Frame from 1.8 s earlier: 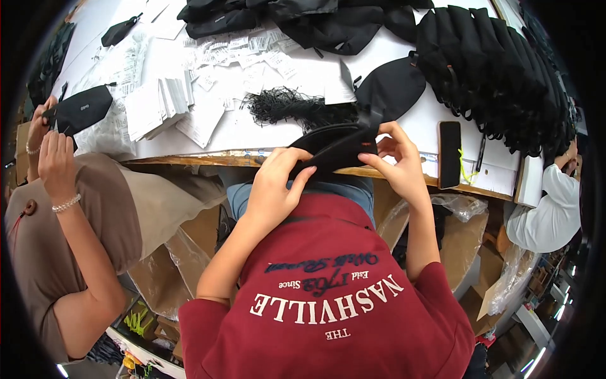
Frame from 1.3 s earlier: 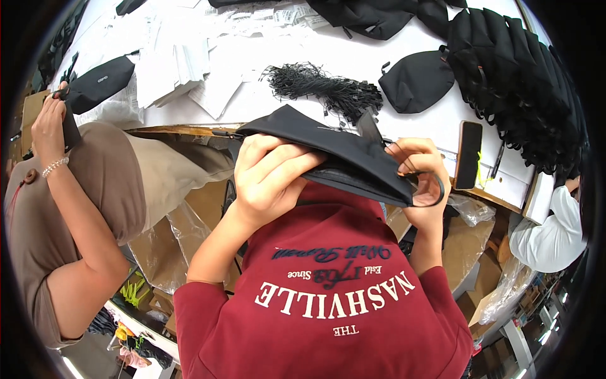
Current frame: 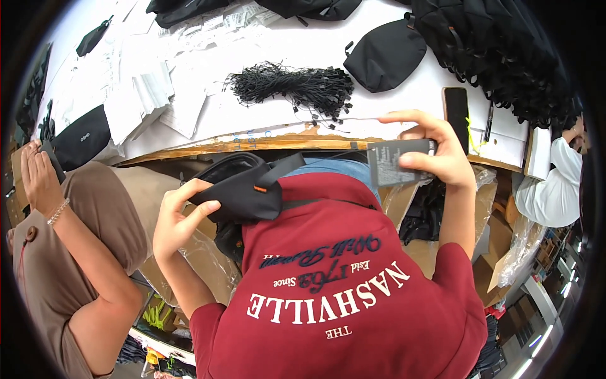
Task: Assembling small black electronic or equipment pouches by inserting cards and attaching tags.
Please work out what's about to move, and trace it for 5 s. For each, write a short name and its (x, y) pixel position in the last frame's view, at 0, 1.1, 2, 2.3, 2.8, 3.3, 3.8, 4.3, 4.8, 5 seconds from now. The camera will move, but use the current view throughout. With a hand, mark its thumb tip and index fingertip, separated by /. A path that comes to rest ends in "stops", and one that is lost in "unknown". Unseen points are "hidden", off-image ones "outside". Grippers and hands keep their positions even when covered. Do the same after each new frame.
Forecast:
black zip pouch: (237, 189) (263, 199) (298, 170) (292, 173) (298, 128) (237, 122) (250, 125) (284, 184) (249, 147) (220, 145)
dark gray hang tag card: (400, 162) (359, 49) hidden hidden hidden hidden hidden hidden hidden hidden
left hand: (219, 205)/(214, 194) (238, 226)/(232, 211) (292, 202)/(288, 192) (240, 55)/(224, 60) (236, 77)/(228, 66) (203, 123)/(208, 90) (213, 107)/(213, 85) (265, 140)/(274, 104) (194, 64)/(221, 62) (147, 81)/(162, 74)
right hand: (402, 161)/(391, 144) (381, 40)/(361, 74) (310, 185)/(317, 170) (327, 203)/(329, 185) (348, 167)/(348, 157) (297, 166)/(289, 143) (320, 141)/(330, 150) (294, 118)/(300, 107) (291, 174)/(290, 164) (282, 191)/(278, 183)

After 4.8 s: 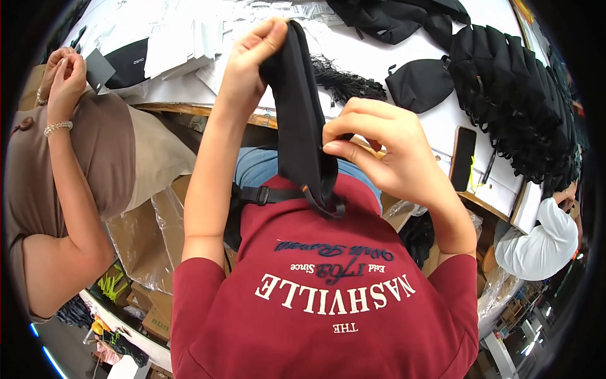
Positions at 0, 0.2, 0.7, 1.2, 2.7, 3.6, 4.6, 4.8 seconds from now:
black zip pouch: (301, 114) (281, 98) (278, 92) (300, 81) (571, 171) hidden hidden hidden
left hand: (276, 25)/(296, 36) (230, 18)/(250, 19) (238, 9)/(257, 10) (229, 33)/(246, 30) (544, 144)/(533, 134) unknown
right hand: (334, 148)/(338, 137) (322, 161)/(323, 151) (316, 152)/(319, 144) (337, 124)/(359, 84) (571, 201)/(572, 200) unknown

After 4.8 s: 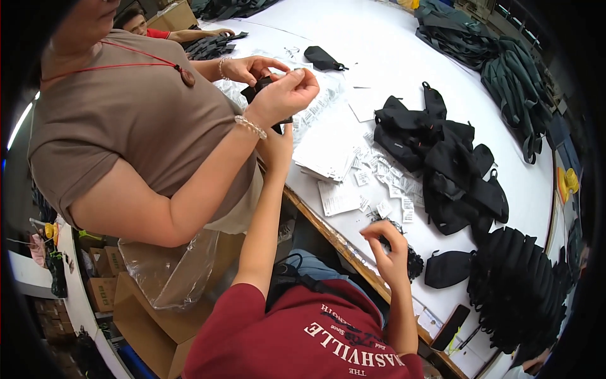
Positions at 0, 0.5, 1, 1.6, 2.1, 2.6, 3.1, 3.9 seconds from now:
black zip pouch: (260, 95) (279, 130) (307, 158) (307, 177) (316, 193) (382, 241) (386, 237) (363, 272)
left hand: (292, 118)/(256, 110) (275, 127)/(265, 118) (297, 163)/(292, 166) (298, 176)/(297, 170) (320, 209)/(315, 199) (367, 249)/(370, 241) (374, 245)/(371, 233) (349, 277)/(344, 266)
right hand: (372, 239)/(368, 234) (386, 253)/(380, 251) (387, 253)/(381, 251) (378, 247)/(372, 246) (328, 212)/(332, 195) (412, 241)/(414, 231) (389, 280)/(384, 271) (428, 212)/(427, 206)

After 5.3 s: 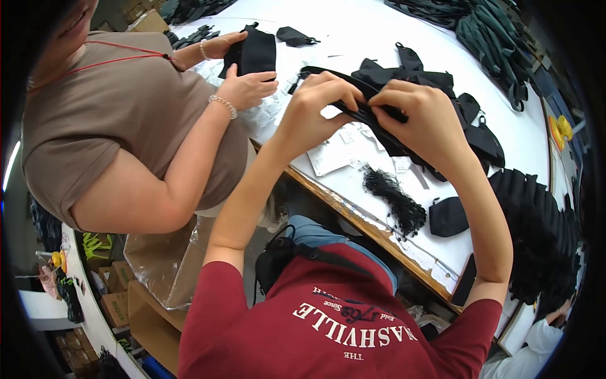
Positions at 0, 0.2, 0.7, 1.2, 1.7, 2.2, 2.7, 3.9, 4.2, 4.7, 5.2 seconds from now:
black zip pouch: (365, 109) (379, 174) (377, 175) (371, 207) (364, 222) (328, 269) (320, 244) (361, 233) stops
dark gray hang tag card: hidden hidden hidden hidden hidden (387, 276) (413, 282) (396, 272) (395, 271) (398, 268) (415, 275)
left hand: (354, 118)/(353, 109) (365, 169)/(366, 166) (365, 187)/(369, 182) (353, 215)/(364, 210) (351, 231)/(368, 223) (308, 266)/(317, 258) (298, 248)/(315, 242) (361, 287)/(379, 272) (355, 283)/(372, 270) (351, 269)/(362, 237) (367, 289)/(380, 273)
right hand: (383, 116)/(384, 113) (389, 174)/(390, 171) (388, 189)/(390, 185) (387, 222)/(389, 217) (383, 244)/(385, 235) (378, 298)/(376, 263) (393, 288)/(405, 264) (415, 271)/(419, 259) (407, 281)/(414, 262) (392, 284)/(403, 255) (392, 281)/(404, 266)

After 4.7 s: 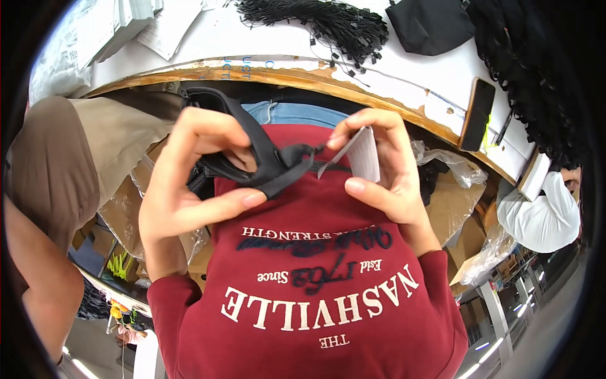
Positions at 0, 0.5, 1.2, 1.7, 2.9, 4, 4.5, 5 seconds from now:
black zip pouch: (241, 137) (250, 123) (256, 147) (270, 132) (315, 111) (292, 161) (304, 157) (270, 131)
dark gray hang tag card: (352, 153) (391, 192) (386, 151) (479, 115) hidden (302, 180) (298, 150) (300, 142)
left hand: (258, 201)/(240, 138) (307, 212)/(318, 179) (286, 191)/(274, 124) (249, 152)/(243, 131) (315, 131)/(307, 115) (235, 180)/(246, 128) (270, 160)/(270, 139) outside
right hand: (351, 190)/(355, 121) (341, 211)/(356, 176) (358, 148)/(344, 132) (479, 121)/(475, 116) (346, 151)/(366, 134) (369, 197)/(338, 180) (354, 176)/(332, 160) (337, 168)/(325, 155)

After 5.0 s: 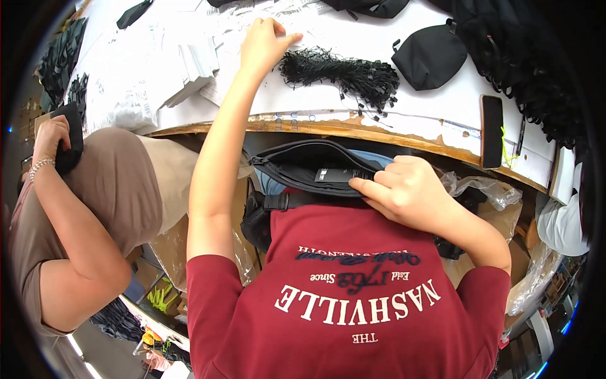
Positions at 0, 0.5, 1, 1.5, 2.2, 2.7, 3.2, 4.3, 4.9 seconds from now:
black zip pouch: (317, 169) (339, 134) (286, 93) (330, 157) (320, 134) (293, 118) (301, 108) (344, 146) (479, 46)
dark gray hang tag card: (341, 176) (348, 144) hidden hidden hidden hidden hidden hidden hidden
left hand: (298, 36)/(275, 31) (317, 141)/(301, 114) (269, 99)/(275, 77) (324, 150)/(334, 122) (301, 56)/(315, 52) (258, 35)/(272, 32) (242, 61)/(248, 50) (315, 147)/(308, 124) (244, 101)/(250, 88)
right hand: (373, 196)/(361, 185) (390, 169)/(375, 155) (351, 139)/(354, 138) (365, 96)/(364, 72) (355, 144)/(354, 135) (340, 189)/(339, 184) (358, 139)/(360, 108) (406, 155)/(388, 123) (530, 120)/(531, 85)

